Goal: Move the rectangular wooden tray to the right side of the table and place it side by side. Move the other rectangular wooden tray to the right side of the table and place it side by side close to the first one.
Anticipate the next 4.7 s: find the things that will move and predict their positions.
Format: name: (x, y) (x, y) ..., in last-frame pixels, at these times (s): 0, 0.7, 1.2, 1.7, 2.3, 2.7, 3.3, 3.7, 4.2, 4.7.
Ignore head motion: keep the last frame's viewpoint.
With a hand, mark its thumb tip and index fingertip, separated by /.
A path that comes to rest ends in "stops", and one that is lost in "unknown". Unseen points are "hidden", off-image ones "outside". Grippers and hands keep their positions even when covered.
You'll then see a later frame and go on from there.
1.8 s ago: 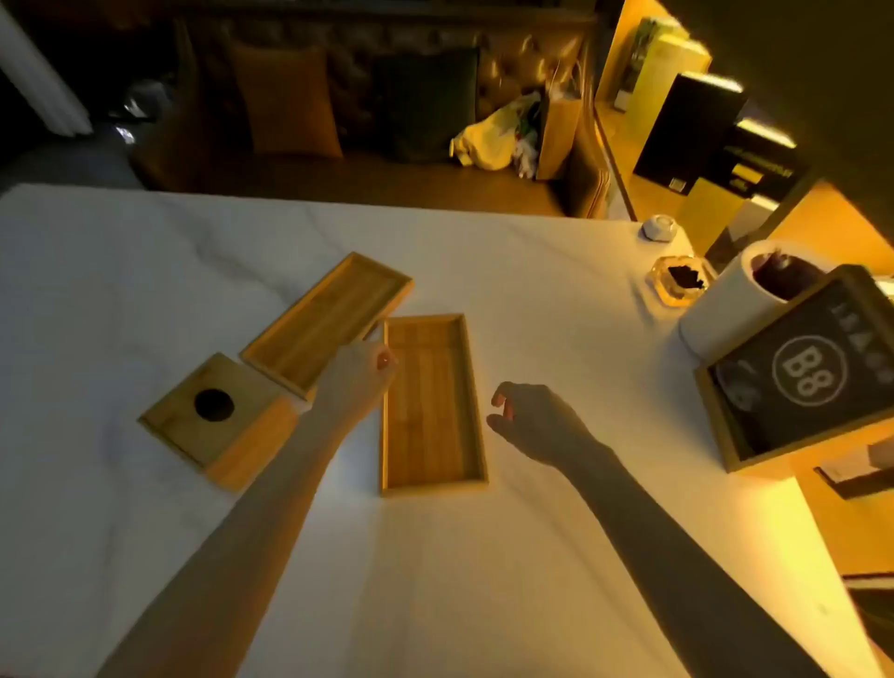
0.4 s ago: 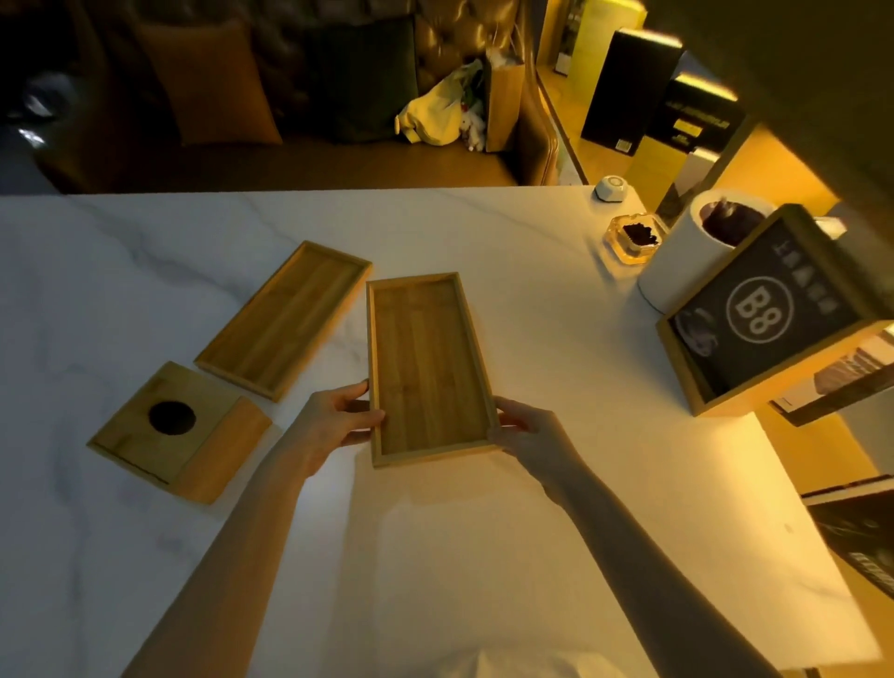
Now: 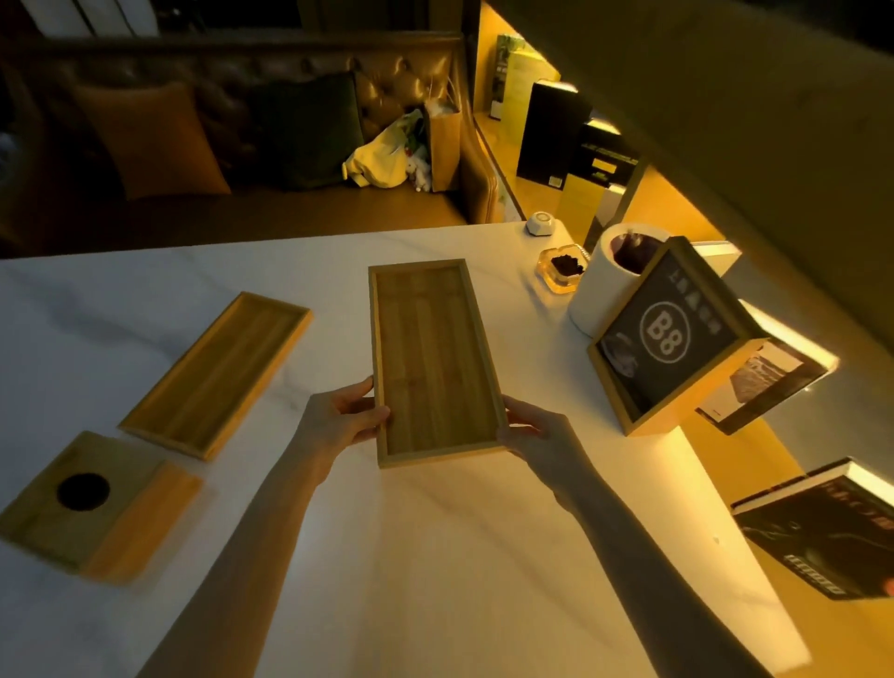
rectangular wooden tray: (433, 359) (534, 350) (539, 356) (540, 359) (544, 356) (546, 360) (553, 363) stops
left hand: (387, 408)/(383, 380) (500, 378)/(490, 360) (508, 380)/(500, 364) (513, 389)/(503, 369) (523, 427)/(509, 388) (532, 436)/(516, 397) (547, 444)/(527, 405) (536, 414)/(524, 424) (363, 383)/(364, 394) (174, 363)/(172, 338)
right hand: (495, 422)/(487, 394) (594, 403)/(579, 385) (595, 410)/(591, 393) (602, 419)/(602, 421) (569, 447)/(579, 420) (581, 449)/(592, 426) (594, 454)/(608, 419) (583, 423)/(587, 423) (440, 383)/(438, 381) (269, 398)/(277, 370)

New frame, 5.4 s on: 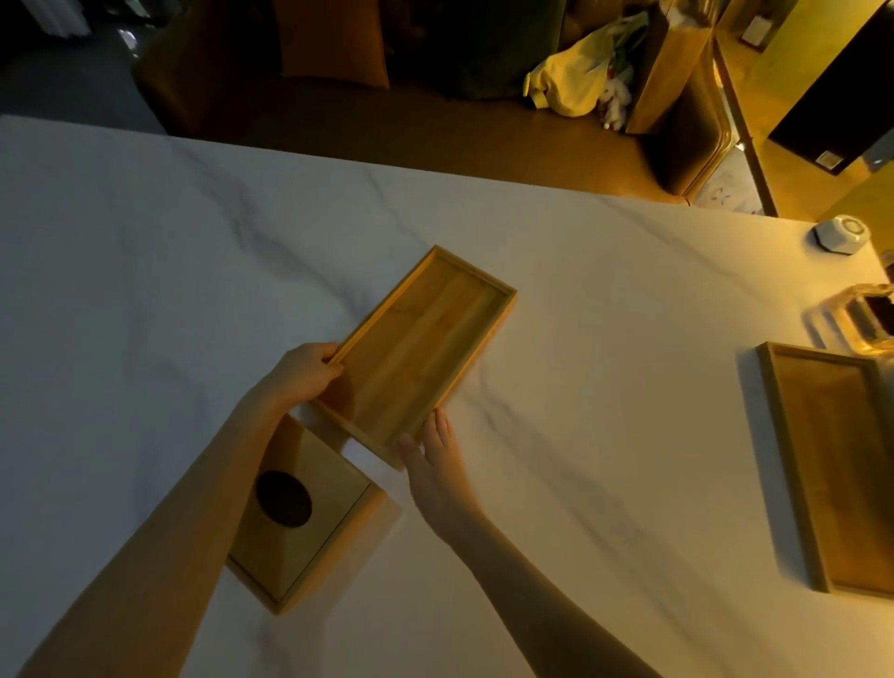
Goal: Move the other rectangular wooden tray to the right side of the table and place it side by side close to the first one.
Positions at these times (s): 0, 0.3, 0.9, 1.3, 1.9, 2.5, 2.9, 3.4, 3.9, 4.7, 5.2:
rectangular wooden tray: (416, 354) (425, 354) (527, 365) (668, 385) (706, 428) (694, 433) (689, 432) (693, 432) (701, 431) (722, 446) (734, 453)
left hand: (343, 363)/(353, 361) (353, 358)/(366, 342) (467, 408)/(473, 380) (626, 457)/(623, 425) (693, 487)/(676, 458) (668, 484)/(651, 452) (655, 484)/(645, 456) (654, 491)/(637, 456) (691, 571)/(645, 498) (760, 621)/(671, 515) (783, 632)/(686, 524)
right hand: (399, 426)/(420, 388) (433, 432)/(433, 394) (603, 502)/(601, 439) (810, 569)/(801, 492) (827, 568)/(809, 516) (797, 554)/(787, 507) (784, 549)/(775, 514) (782, 545)/(773, 517) (737, 615)/(738, 563) (754, 639)/(767, 574) (796, 634)/(780, 574)

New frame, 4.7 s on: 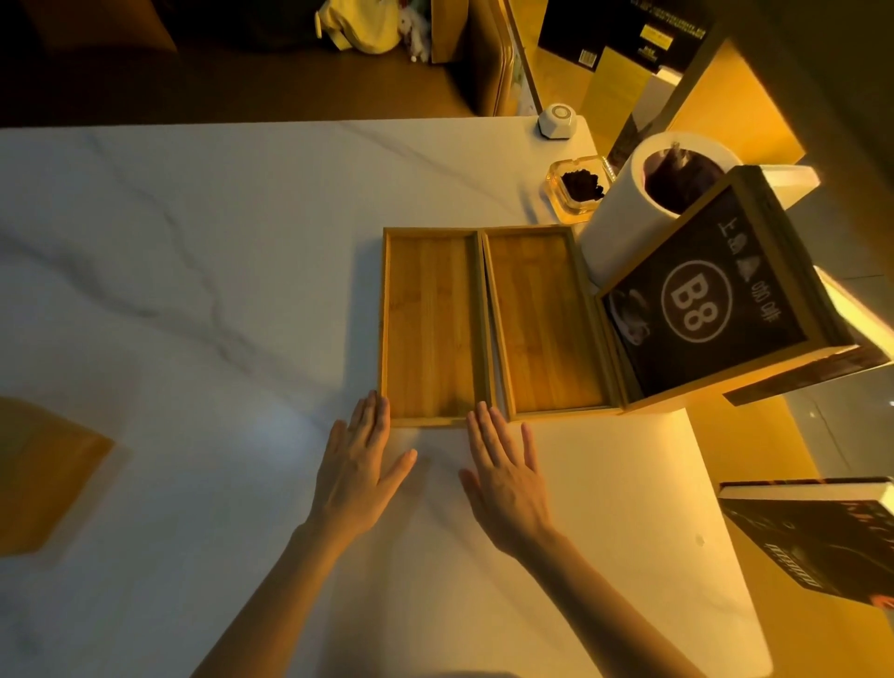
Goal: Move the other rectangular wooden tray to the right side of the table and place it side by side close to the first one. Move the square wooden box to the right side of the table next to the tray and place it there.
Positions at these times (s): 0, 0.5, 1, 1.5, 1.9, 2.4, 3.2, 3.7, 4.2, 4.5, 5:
square wooden box with oval hole: (36, 468) (36, 468) (36, 468) (36, 468) (36, 468) (36, 468) (21, 457) (93, 405) (320, 397) (460, 436) (563, 491)
left hand: (415, 451)/(382, 392) (429, 454)/(395, 397) (431, 455)/(395, 399) (439, 462)/(402, 407) (313, 454)/(315, 446) outside outside outside (224, 492)/(228, 401) (419, 506)/(395, 436) (547, 526)/(513, 485)
right hand: (459, 473)/(474, 421) (470, 457)/(485, 417) (467, 471)/(484, 415) (466, 462)/(490, 407) (395, 427)/(405, 419) (70, 430)/(78, 413) outside/(42, 465) (62, 428)/(121, 417) (352, 437)/(373, 395) (516, 484)/(537, 452) (630, 537)/(639, 507)

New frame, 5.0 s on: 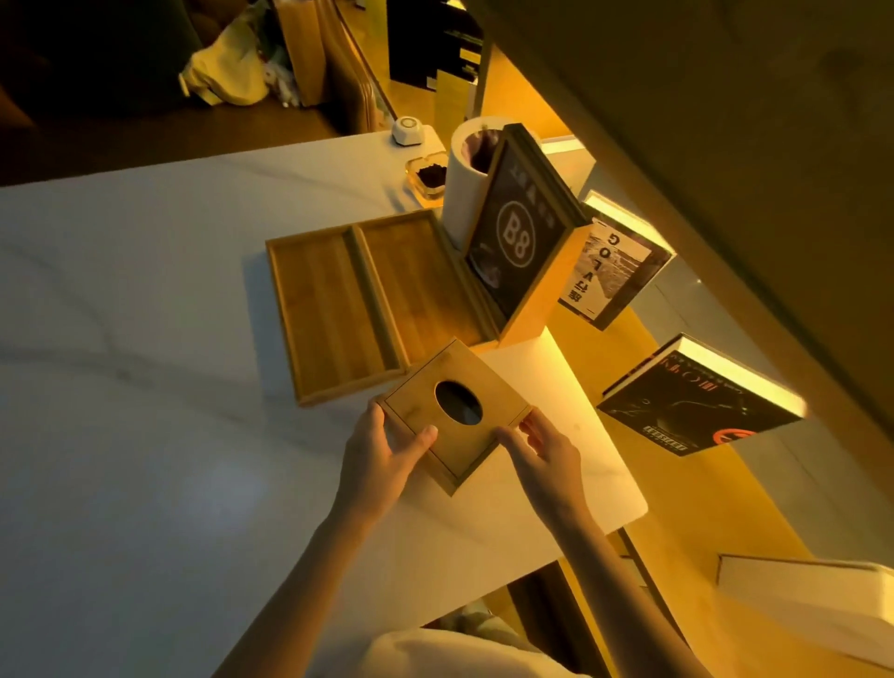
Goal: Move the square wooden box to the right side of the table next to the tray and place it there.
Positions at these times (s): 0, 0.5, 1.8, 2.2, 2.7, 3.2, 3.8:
square wooden box with oval hole: (455, 411) (474, 414) (474, 410) (491, 393) (526, 368) (538, 361) (538, 362)
left hand: (431, 426)/(404, 408) (455, 431)/(402, 395) (461, 469)/(425, 386) (478, 448)/(442, 367) (511, 410)/(483, 341) (526, 405)/(495, 339) (497, 373)/(482, 342)
right hand: (497, 416)/(507, 398) (512, 421)/(522, 402) (477, 451)/(500, 409) (488, 436)/(515, 398) (539, 401)/(549, 374) (551, 395)/(560, 364) (521, 378)/(534, 344)

